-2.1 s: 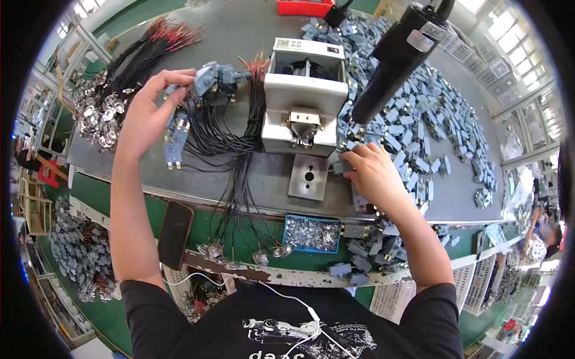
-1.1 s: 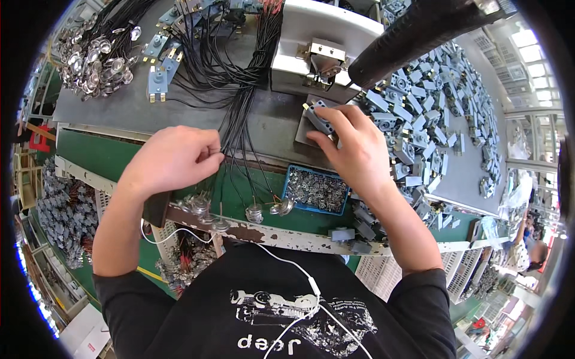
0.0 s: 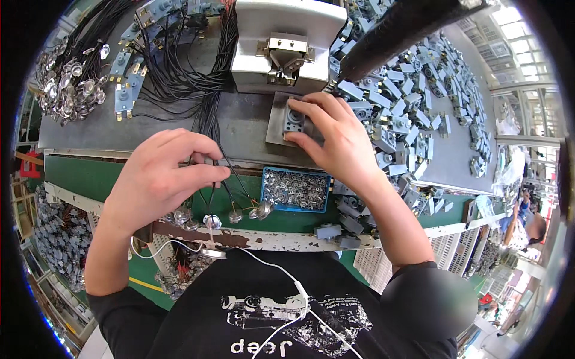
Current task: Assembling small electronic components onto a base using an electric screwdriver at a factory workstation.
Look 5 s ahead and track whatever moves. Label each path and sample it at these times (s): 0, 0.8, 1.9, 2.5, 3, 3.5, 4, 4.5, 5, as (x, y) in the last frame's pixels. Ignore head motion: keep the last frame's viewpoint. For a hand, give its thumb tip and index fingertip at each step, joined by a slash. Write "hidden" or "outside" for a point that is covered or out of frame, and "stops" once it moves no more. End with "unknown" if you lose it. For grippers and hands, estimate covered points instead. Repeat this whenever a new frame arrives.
black electric screwdriver: (409, 25) (409, 25) (409, 25) (409, 25) (409, 25) (409, 25) (409, 25) (409, 25) (430, 47)
metal sensor disc with black lead: (213, 253) (349, 146) (300, 140) (314, 163) (320, 151) (297, 165) (297, 141) (289, 119) (290, 119)
left hand: (208, 184)/(220, 175) (289, 148)/(296, 137) (279, 154)/(277, 143) (275, 163)/(278, 151) (265, 150)/(280, 141) (266, 169)/(281, 176) (272, 162)/(286, 136) (272, 134)/(283, 119) (278, 135)/(281, 119)
right hand: (292, 138)/(295, 102) (332, 158)/(340, 119) (304, 125)/(300, 117) (319, 162)/(306, 140) (315, 168)/(308, 132) (299, 172)/(282, 156) (312, 148)/(315, 92) (467, 48)/(494, 32) outside

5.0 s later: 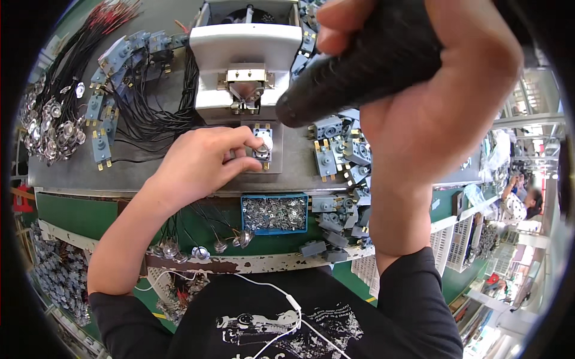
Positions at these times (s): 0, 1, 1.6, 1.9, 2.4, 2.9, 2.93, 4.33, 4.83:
black electric screwdriver: (395, 56) (338, 18) (345, 34) (340, 40) (347, 44) (357, 45) (361, 43) (313, 1) (344, 28)
right hand: outside (224, 9)/outside (255, 12)/outside (248, 44)/(285, 6) (243, 29)/outside outside outside outside (260, 5)/outside

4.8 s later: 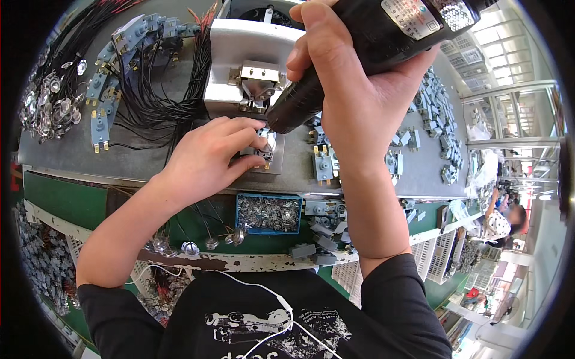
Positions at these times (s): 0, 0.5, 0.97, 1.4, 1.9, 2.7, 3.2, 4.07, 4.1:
black electric screwdriver: (364, 43) (357, 43) (349, 49) (287, 94) (413, 84) (342, 13) (425, 102) (390, 94) (390, 94)
left hand: (259, 162)/(258, 145) (259, 161)/(257, 145) (259, 161)/(255, 145) (255, 160)/(256, 143) (269, 225)/(268, 223) (276, 224)/(277, 219) (258, 161)/(256, 154) (262, 162)/(262, 141) (262, 163)/(262, 141)
right hand: (301, 8)/outside (281, 31)/(345, 1) (270, 49)/(319, 13) (304, 43)/(363, 3) (403, 62)/(486, 60) outside (361, 90)/(389, 57) (359, 61)/(368, 42) (352, 60)/(363, 40)

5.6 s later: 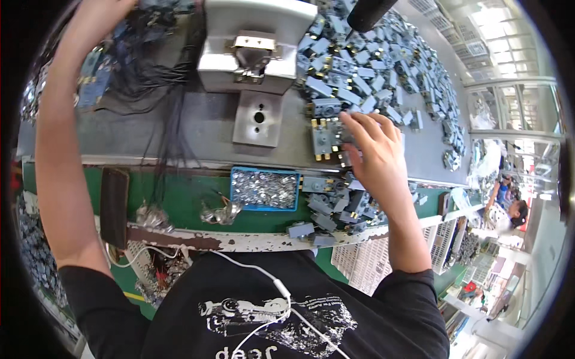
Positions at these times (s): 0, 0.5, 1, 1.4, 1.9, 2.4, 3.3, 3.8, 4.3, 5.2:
blue-grey thermostat base: (349, 136) (317, 131) (280, 127) (272, 112) (265, 118) (265, 113) stops
metal sensor disc with black lead: hidden hidden (228, 240) (237, 235) (239, 234) (246, 234) (300, 130) (291, 117) (307, 123) (283, 158)
left hand: outside (177, 188)/(172, 180) (195, 183)/(204, 177) (214, 181)/(226, 178) (218, 182)/(230, 178) (217, 175)/(231, 168) (240, 151)/(246, 136) (239, 124)/(237, 116) (267, 150)/(259, 146) (243, 164)/(250, 156)
right hand: (352, 147)/(345, 114) (335, 130)/(329, 89) (292, 135)/(282, 91) (269, 130)/(271, 113) (263, 140)/(259, 102) (265, 145)/(282, 110) (288, 150)/(292, 113) (298, 115)/(289, 99) (329, 121)/(313, 98) (282, 173)/(269, 140)

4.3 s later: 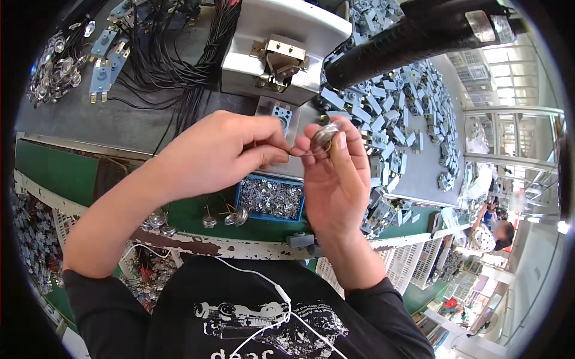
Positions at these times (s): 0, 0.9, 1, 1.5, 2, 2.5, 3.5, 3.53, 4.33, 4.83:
black electric screwdriver: (418, 38) (418, 38) (418, 38) (418, 38) (418, 38) (368, 46) (398, 20) (389, 14) outside (384, 31)
metal sensor disc with black lead: (324, 137) (297, 169) (296, 174) (271, 173) (287, 102) (282, 120) stops
left hand: (281, 160)/(272, 155) (254, 172)/(264, 164) (256, 171)/(263, 163) (233, 192)/(245, 191) (265, 128)/(268, 103) (254, 131)/(267, 120) (267, 139)/(267, 126) stops
right hand: (346, 137)/(332, 112) (294, 184)/(283, 149) (294, 189)/(281, 156) (269, 177)/(257, 167) (349, 126)/(349, 112) (485, 58)/(493, 52) outside outside outside outside

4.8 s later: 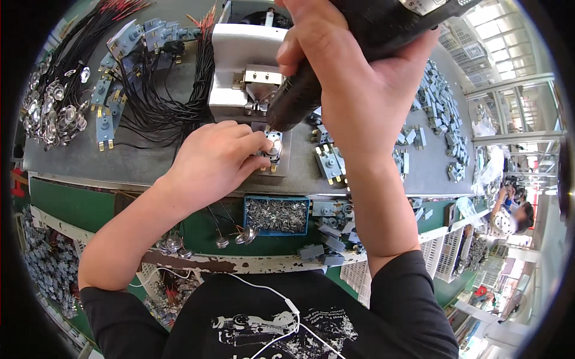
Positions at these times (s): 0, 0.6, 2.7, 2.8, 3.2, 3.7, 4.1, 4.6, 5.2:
black electric screwdriver: (350, 40) (340, 47) (353, 21) (312, 13) (288, 6) (303, 34) (424, 99) (400, 97) (389, 91)
left hand: (263, 164)/(259, 151) (263, 164)/(256, 152) (285, 228)/(294, 222) (276, 227)/(291, 221) (269, 221)/(285, 212) (253, 160)/(255, 152) (265, 165)/(262, 158) (269, 165)/(266, 146) (268, 164)/(272, 137)
right hand: (264, 20)/outside (265, 37)/(319, 1) outside outside (216, 4)/outside outside (311, 51)/(351, 23) (341, 82)/(348, 54) (307, 89)/(322, 48)

